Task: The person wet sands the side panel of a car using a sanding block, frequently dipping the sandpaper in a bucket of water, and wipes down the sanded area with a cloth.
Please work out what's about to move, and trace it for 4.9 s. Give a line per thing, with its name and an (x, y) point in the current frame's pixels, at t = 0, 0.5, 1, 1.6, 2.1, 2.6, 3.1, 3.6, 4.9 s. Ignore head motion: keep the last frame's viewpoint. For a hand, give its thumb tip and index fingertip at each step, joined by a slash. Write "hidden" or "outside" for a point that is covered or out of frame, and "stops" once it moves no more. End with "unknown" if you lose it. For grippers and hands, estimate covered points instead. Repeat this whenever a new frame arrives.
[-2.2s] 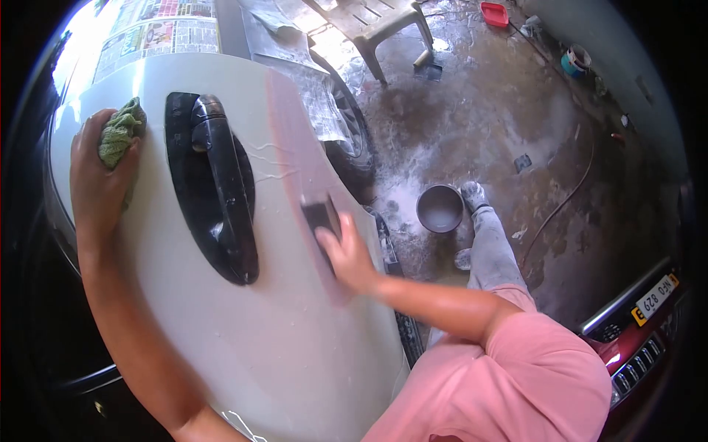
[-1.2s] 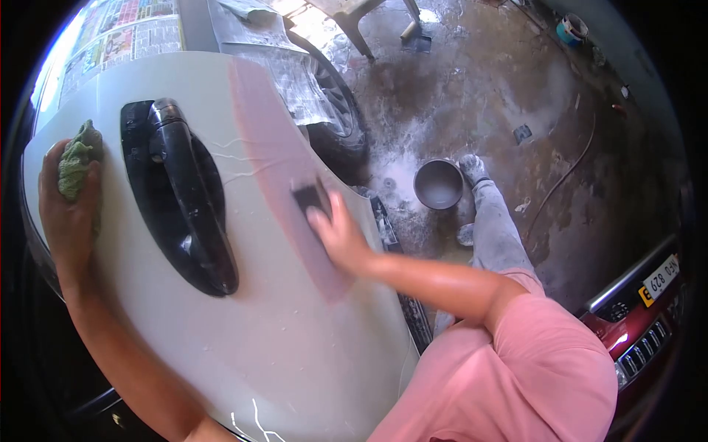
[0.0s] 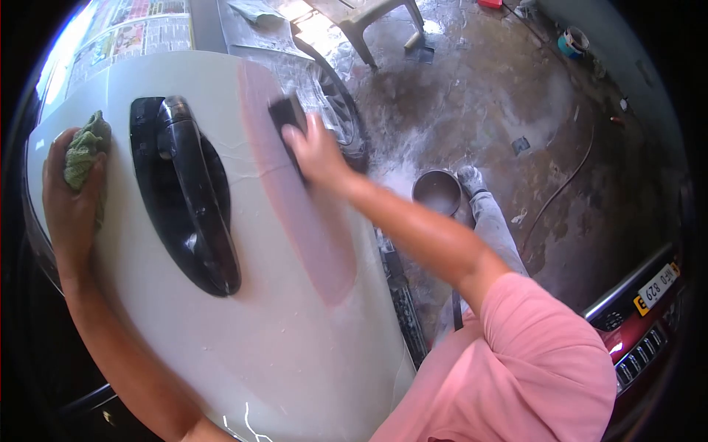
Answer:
black sanding block: (292, 130) (284, 98) (279, 65) (561, 142) (604, 62) outside outside outside (378, 244)
green cloth: (86, 152) (87, 154) (86, 154) (103, 176) (603, 111) (560, 39) outside outside (312, 93)
left hand: (90, 157)/(77, 129) (90, 160)/(76, 131) (91, 158)/(80, 129) (67, 154)/(87, 148) (600, 96)/(593, 73) (540, 5)/(532, 5) outside outside (370, 237)/(369, 237)
right hand: (287, 132)/(300, 126) (279, 96)/(293, 94) (272, 59)/(284, 60) (559, 132)/(556, 126) (608, 67)/(602, 57) outside outside outside (302, 101)/(297, 130)

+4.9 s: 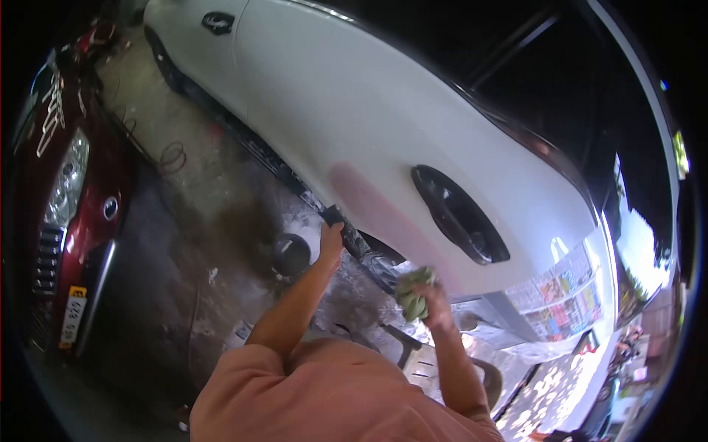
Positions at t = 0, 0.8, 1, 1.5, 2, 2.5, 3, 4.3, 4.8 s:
black sanding block: (334, 219) (383, 224) (361, 197) (360, 193) (390, 221) (361, 196) (361, 198) (342, 194) hidden
green cloth: (414, 294) (492, 134) (481, 136) (478, 135) (478, 128) (478, 130) (477, 132) (455, 136) hidden
left hand: (342, 223)/(341, 219) (374, 209)/(361, 208) (351, 183)/(343, 185) (353, 179)/(343, 181) (376, 202)/(362, 202) (353, 181)/(342, 185) (353, 184)/(342, 189) (341, 177)/(344, 178) unknown
right hand: (416, 289)/(413, 273) (486, 146)/(477, 128) (479, 148)/(468, 128) (471, 140)/(459, 124) (465, 128)/(463, 117) (466, 134)/(463, 123) (467, 135)/(464, 123) (445, 133)/(423, 102) unknown

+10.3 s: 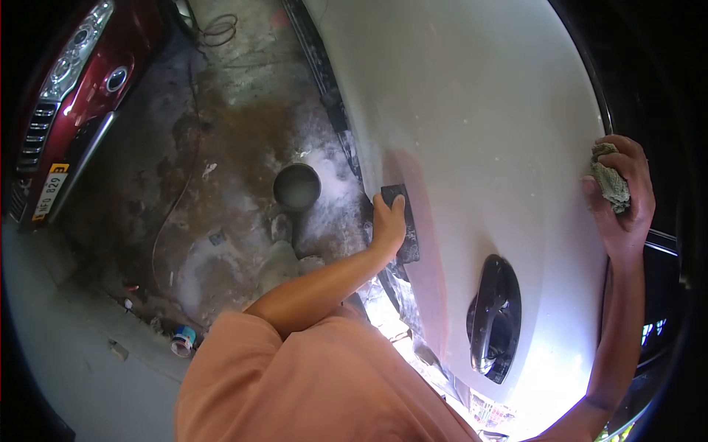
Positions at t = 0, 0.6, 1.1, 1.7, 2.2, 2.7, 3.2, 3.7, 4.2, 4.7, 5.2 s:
black sanding block: (402, 222) (389, 198) (395, 219) (399, 227) (395, 221) (386, 200) (400, 223) (393, 188) (402, 209) (372, 176) (330, 245)
green cloth: (610, 178) (610, 179) (610, 177) (614, 177) (631, 155) (636, 151) (638, 157) (638, 159) (626, 160) (625, 152) (628, 147)
left hand: (395, 190)/(383, 190) (388, 177)/(379, 179) (390, 188)/(380, 188) (392, 192)/(382, 190) (388, 194)/(379, 193) (384, 183)/(374, 183) (397, 197)/(385, 192) (396, 175)/(383, 171) (402, 187)/(388, 182) (366, 155)/(360, 156) (323, 225)/(327, 226)
right hand: (587, 178)/(602, 162) (589, 177)/(603, 158) (590, 176)/(604, 155) (603, 174)/(610, 153) (629, 148)/(633, 127) (634, 145)/(642, 133) (641, 152)/(648, 137) (641, 158)/(648, 140) (625, 151)/(634, 128) (619, 147)/(626, 123) (624, 134)/(631, 111)

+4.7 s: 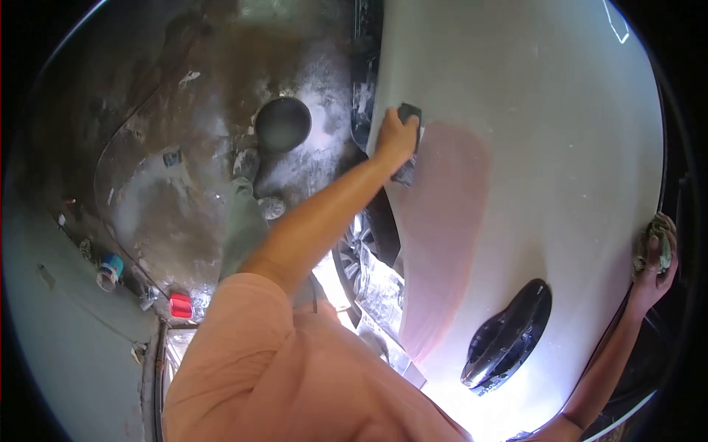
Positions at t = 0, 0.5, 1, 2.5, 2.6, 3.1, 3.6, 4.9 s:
black sanding block: (406, 143) (324, 199) (300, 183) (278, 28) (292, 33) (214, 204) (102, 254) (270, 191)
green cloth: (656, 244) (651, 244) (657, 248) (623, 167) (486, 134) hidden hidden (259, 186)
left hand: (411, 117)/(398, 115) (321, 177)/(323, 179) (303, 197)/(296, 186) (286, 24)/(275, 23) (301, 29)/(286, 27) (192, 234)/(215, 217) (138, 129)/(154, 128) (269, 133)/(269, 127)
right hand: (656, 239)/(663, 225) (658, 231)/(666, 217) (652, 220)/(661, 200) (606, 142)/(611, 161) (484, 112)/(501, 124) (187, 218)/(222, 239) (90, 256)/(95, 268) (276, 195)/(268, 199)

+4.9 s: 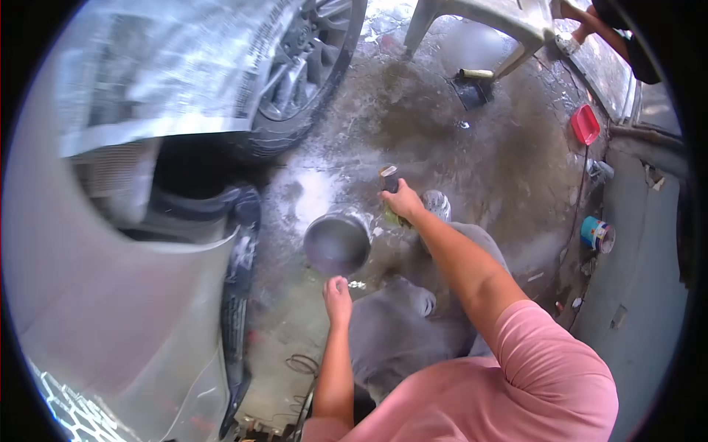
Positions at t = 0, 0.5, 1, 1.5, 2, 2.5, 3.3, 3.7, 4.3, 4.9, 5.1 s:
black sanding block: (391, 181) (367, 146) stops
green cloth: (395, 214) (379, 175) (336, 253) (342, 232) (345, 227) (340, 244) (346, 235) stops
black and yellow sandpaper sheets: (472, 86) (472, 86) (472, 86) (472, 86) (472, 86) (472, 86) (472, 86) (472, 86) (463, 85) (415, 100) (390, 102)
left hand: (345, 281)/(343, 281) (347, 247)/(346, 247) (352, 256)/(356, 257) (352, 257)/(354, 256) (350, 257)/(352, 257) (350, 254)/(351, 255) (350, 248)/(349, 250) stops
right hand: (382, 194)/(397, 183) (357, 165)/(368, 160) (315, 253)/(321, 245) (329, 235)/(330, 220) (338, 230)/(333, 214) (318, 243)/(316, 226) (417, 102)/(426, 102) (469, 84)/(483, 85) (471, 92)/(480, 91) (419, 96)/(417, 88) (406, 97)/(404, 89)

